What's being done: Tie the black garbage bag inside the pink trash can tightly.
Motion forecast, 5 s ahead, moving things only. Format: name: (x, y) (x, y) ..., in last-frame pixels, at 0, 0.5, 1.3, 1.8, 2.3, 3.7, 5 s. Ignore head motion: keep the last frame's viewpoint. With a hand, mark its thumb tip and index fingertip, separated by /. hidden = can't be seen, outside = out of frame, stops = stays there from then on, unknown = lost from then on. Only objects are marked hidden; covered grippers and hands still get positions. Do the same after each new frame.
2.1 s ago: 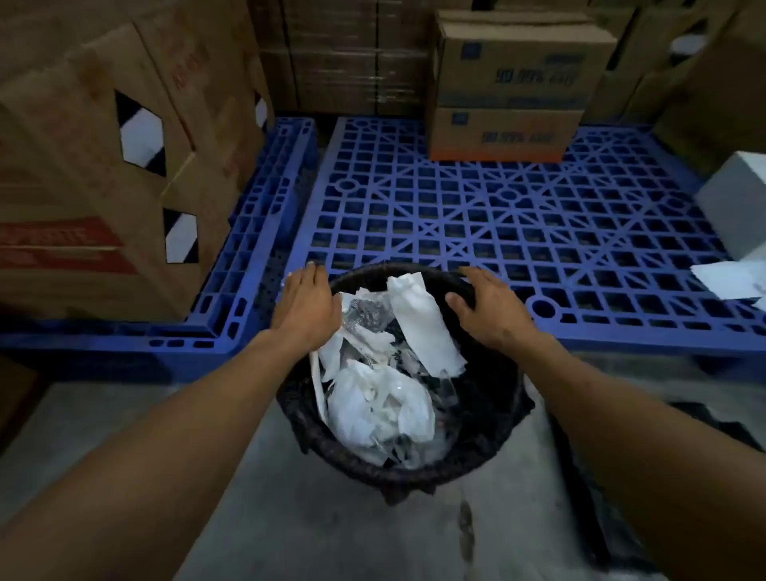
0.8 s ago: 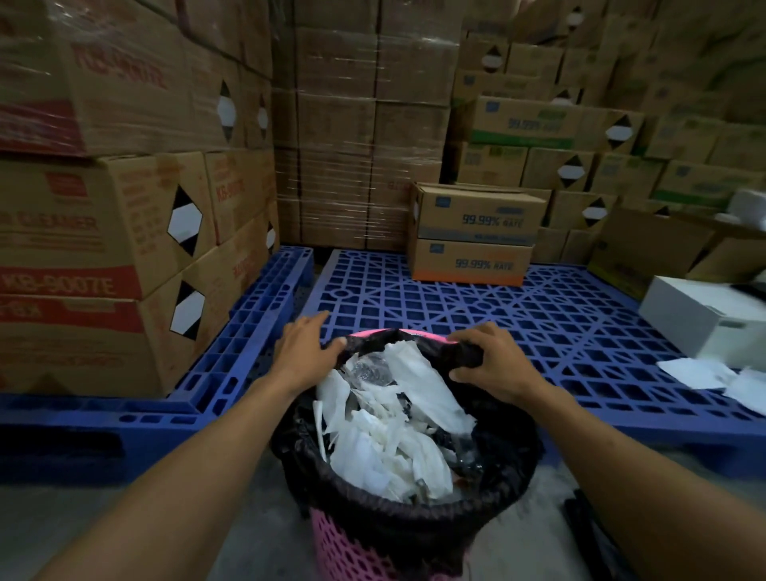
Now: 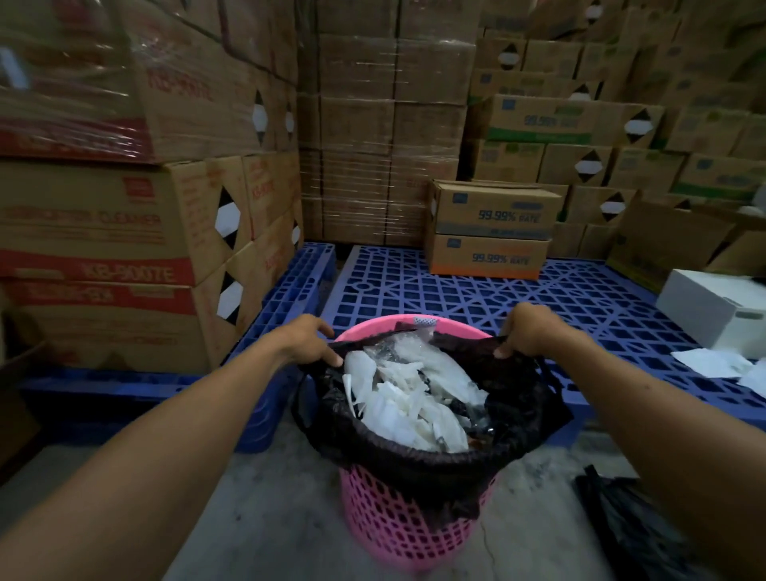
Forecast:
filled black garbage bag: (425, 413) (424, 414) (409, 380) (415, 386) (421, 394) (416, 403) (420, 401)
left hand: (345, 362)/(333, 335) (284, 340)/(284, 351) (319, 289)/(286, 293) (311, 275)/(305, 290) (401, 259)/(436, 316) (379, 328)/(380, 341) (350, 375)/(359, 374)
right hand: (496, 359)/(507, 343) (509, 350)/(533, 348) (449, 271)/(432, 248) (430, 282)/(457, 290) (419, 278)/(413, 280) (387, 311)/(376, 322) (481, 336)/(477, 336)

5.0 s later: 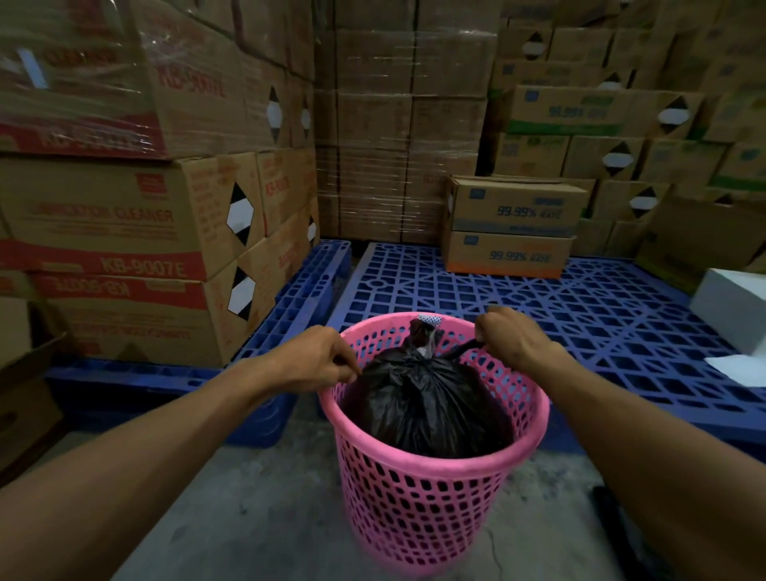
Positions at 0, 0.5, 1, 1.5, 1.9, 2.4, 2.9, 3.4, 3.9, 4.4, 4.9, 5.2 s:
filled black garbage bag: (425, 401) (433, 406) (445, 413) (441, 416) (445, 417) (441, 416) (439, 412) (439, 414) (425, 423) (418, 420) (432, 403) (437, 382)
left hand: (352, 373)/(362, 372) (390, 376)/(376, 375) (401, 402)/(381, 414) (432, 365)/(442, 360) (430, 343)/(420, 342) (428, 339)/(414, 351) (423, 338)/(425, 338) (415, 364)/(406, 371) (364, 343)/(346, 337) (353, 340)/(340, 324) (362, 337)/(340, 325) (365, 327)/(341, 325)
right hand: (492, 336)/(488, 336) (438, 352)/(438, 355) (463, 361)/(475, 365) (443, 344)/(450, 349) (431, 311)/(430, 314) (436, 337)/(425, 337) (437, 343)/(434, 337) (459, 355)/(458, 362) (381, 365)/(402, 339) (385, 370)/(382, 355) (407, 326)/(409, 321) (415, 296)/(422, 292)

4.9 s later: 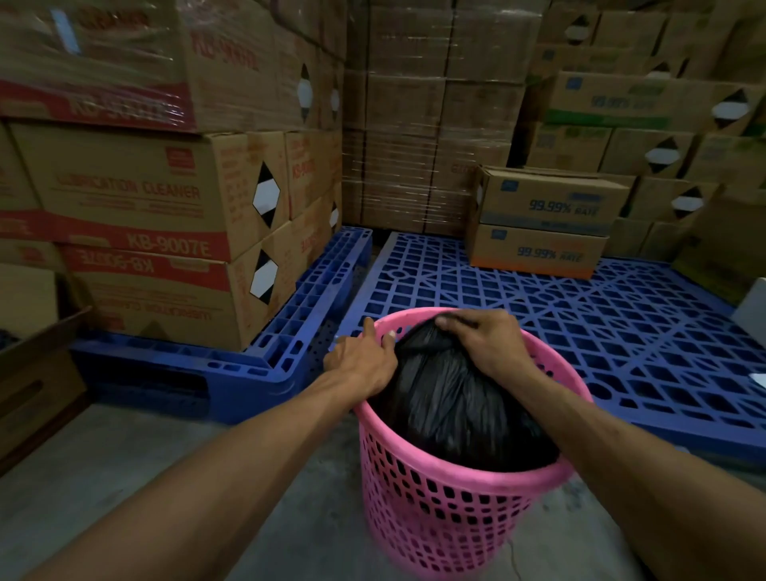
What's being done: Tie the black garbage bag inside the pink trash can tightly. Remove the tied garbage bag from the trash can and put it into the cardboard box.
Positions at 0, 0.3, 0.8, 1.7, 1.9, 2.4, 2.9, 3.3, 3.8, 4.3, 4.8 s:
filled black garbage bag: (461, 405) (461, 387) (464, 391) (462, 127) (386, 123) (179, 133) outside outside outside outside outside
left hand: (389, 330)/(365, 316) (393, 320)/(366, 316) (387, 200)/(352, 216) unknown
right hand: (439, 322)/(440, 316) (450, 290)/(455, 286) (456, 163)/(456, 181) unknown

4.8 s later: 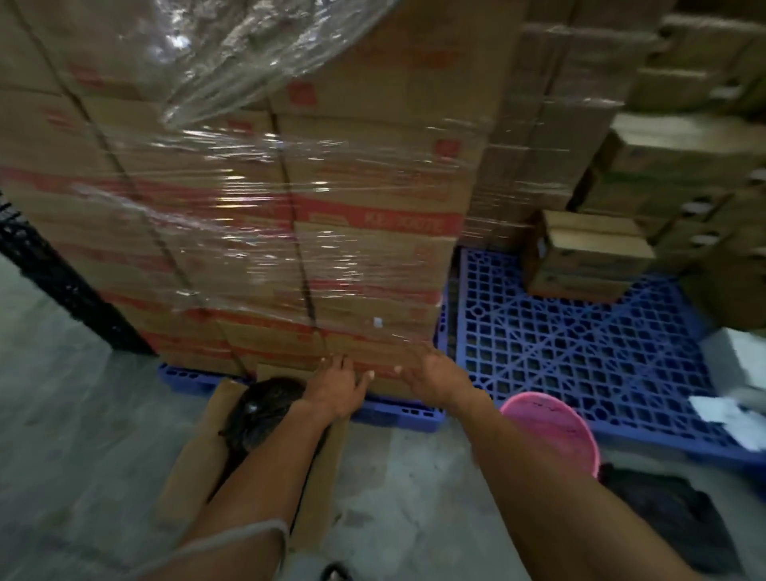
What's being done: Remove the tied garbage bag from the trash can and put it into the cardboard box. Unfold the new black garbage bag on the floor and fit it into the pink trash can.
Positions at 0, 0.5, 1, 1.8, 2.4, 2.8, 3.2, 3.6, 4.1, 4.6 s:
new black garbage bag: (670, 515) (670, 515) (670, 515) (670, 515) (670, 515) (670, 515) (661, 525) (658, 519) (658, 511) (650, 501)
left hand: (370, 371)/(346, 360) (562, 433)/(524, 403) (711, 457)/(671, 434) outside (732, 528)/(692, 500) (664, 524)/(646, 498) (653, 512)/(640, 483) (642, 501)/(639, 490) (644, 488)/(648, 475) (637, 476)/(635, 470)
right hand: (396, 367)/(408, 356) (618, 449)/(627, 420) outside outside (759, 542)/(756, 524) (695, 535)/(698, 519) (676, 521)/(680, 495) (670, 513)/(668, 500) (680, 501)/(680, 485) (675, 491)/(672, 485)

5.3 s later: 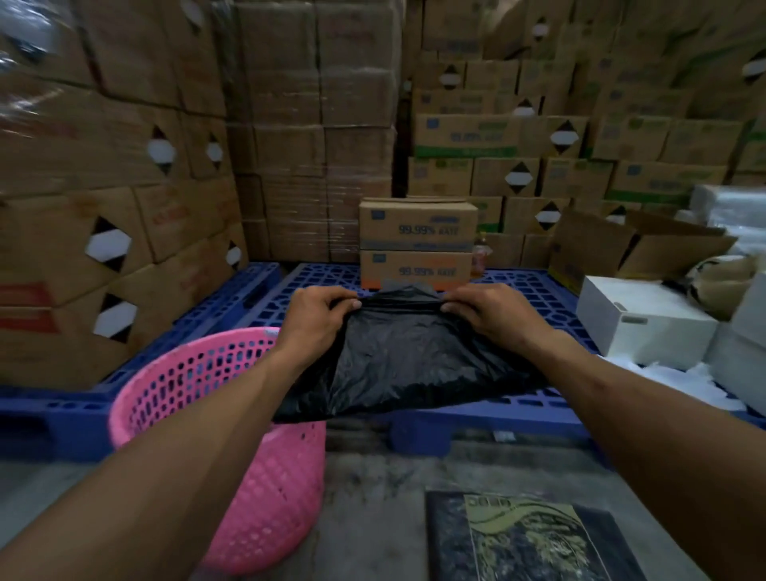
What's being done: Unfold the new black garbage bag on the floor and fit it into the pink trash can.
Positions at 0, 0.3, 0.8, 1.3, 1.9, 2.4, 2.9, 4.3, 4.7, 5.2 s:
new black garbage bag: (407, 357) (309, 333) (228, 367) (229, 392) (229, 410) (234, 387) (230, 391) (263, 387) (261, 388) (253, 397)
left hand: (356, 301)/(357, 299) (259, 287)/(260, 292) (184, 323)/(193, 331) (174, 402)/(189, 381) (201, 403)/(218, 367) (157, 408)/(157, 367) (173, 406)/(169, 354) (233, 369)/(246, 335) (234, 347)/(234, 324) (218, 358)/(222, 336)
right hand: (443, 305)/(441, 301) (346, 268)/(345, 266) (248, 319)/(253, 321) (280, 390)/(290, 354) (250, 385)/(290, 376) (280, 417)/(322, 377) (301, 367)/(334, 368) (280, 395)/(289, 347) (283, 366)/(283, 328) (285, 354)/(308, 331)

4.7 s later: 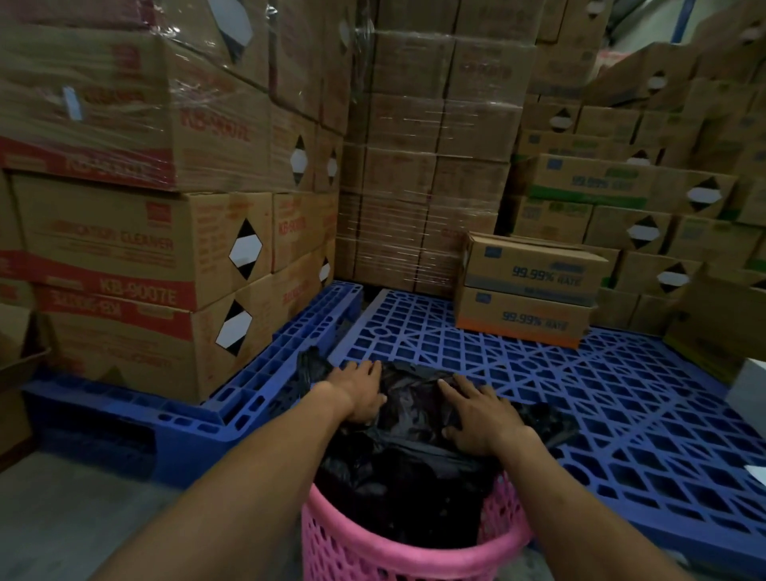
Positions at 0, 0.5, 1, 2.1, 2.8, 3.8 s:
new black garbage bag: (413, 449) (404, 459) (406, 465) (406, 467) (407, 479) (413, 517)
left hand: (386, 392)/(378, 361) (374, 404)/(363, 372) (400, 395)/(403, 383) (348, 459)/(367, 403) (344, 512)/(366, 476) (305, 549)/(298, 575)
right hand: (442, 426)/(438, 376) (446, 411)/(460, 382) (414, 408)/(416, 368) (473, 494)/(464, 410) (474, 554)/(452, 490) outside

